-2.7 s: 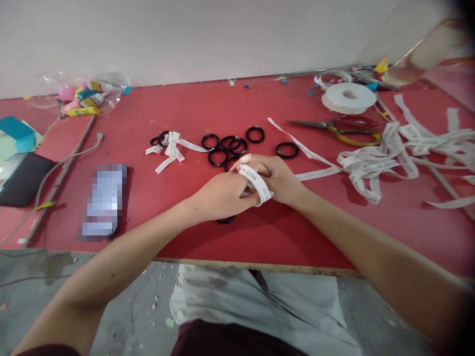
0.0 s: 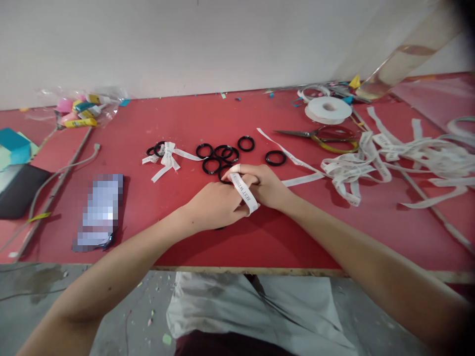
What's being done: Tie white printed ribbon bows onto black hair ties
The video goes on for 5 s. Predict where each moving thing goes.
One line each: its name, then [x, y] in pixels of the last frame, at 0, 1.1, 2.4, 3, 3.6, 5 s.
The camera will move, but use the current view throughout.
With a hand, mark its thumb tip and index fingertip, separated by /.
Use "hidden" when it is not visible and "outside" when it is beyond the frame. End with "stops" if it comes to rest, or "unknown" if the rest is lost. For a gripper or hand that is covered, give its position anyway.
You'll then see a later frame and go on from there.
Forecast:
left hand: [248, 204]/[250, 185] [246, 203]/[251, 184] [242, 201]/[251, 199] [243, 202]/[250, 198] [247, 204]/[246, 202] [250, 207]/[238, 205]
right hand: [244, 186]/[223, 181] [244, 186]/[223, 181] [232, 198]/[227, 182] [235, 196]/[229, 183] [236, 187]/[227, 182] [238, 187]/[226, 183]

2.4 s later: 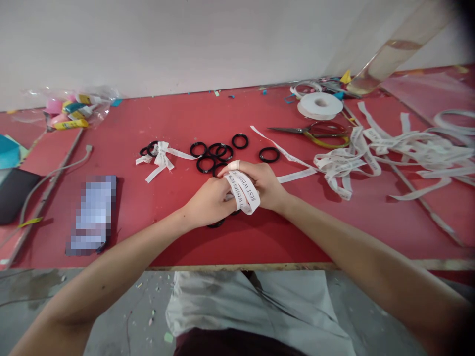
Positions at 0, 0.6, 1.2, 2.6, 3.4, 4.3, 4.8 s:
left hand: [236, 199]/[245, 197] [237, 200]/[244, 196] [241, 202]/[240, 200] [244, 205]/[233, 203] [243, 204]/[235, 199] [238, 201]/[240, 190] [238, 203]/[240, 192]
right hand: [225, 196]/[221, 181] [228, 194]/[222, 181] [229, 185]/[220, 181] stops

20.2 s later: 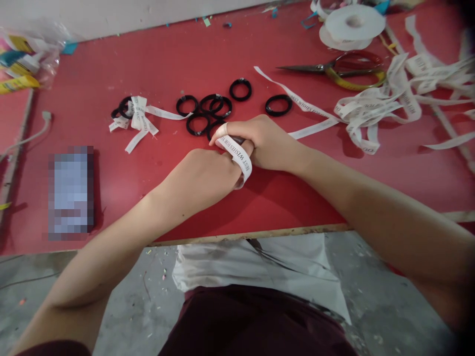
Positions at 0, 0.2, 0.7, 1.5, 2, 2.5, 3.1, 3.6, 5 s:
white printed ribbon: [237, 152] [237, 153] [235, 153] [235, 153] [235, 154] [235, 151] [221, 152] [188, 132] [184, 150]
left hand: [230, 167]/[239, 152] [232, 167]/[238, 153] [231, 169]/[235, 158] [232, 169]/[234, 160] [231, 168]/[237, 155] [237, 165]/[237, 147] [252, 149]/[248, 160] [189, 81]/[234, 164] [159, 79]/[285, 108]
right hand: [227, 149]/[213, 149] [227, 148]/[214, 150] [227, 149]/[214, 150] [226, 149]/[214, 149] [225, 147]/[215, 149] [228, 143]/[215, 144] [233, 143]/[228, 146] unknown

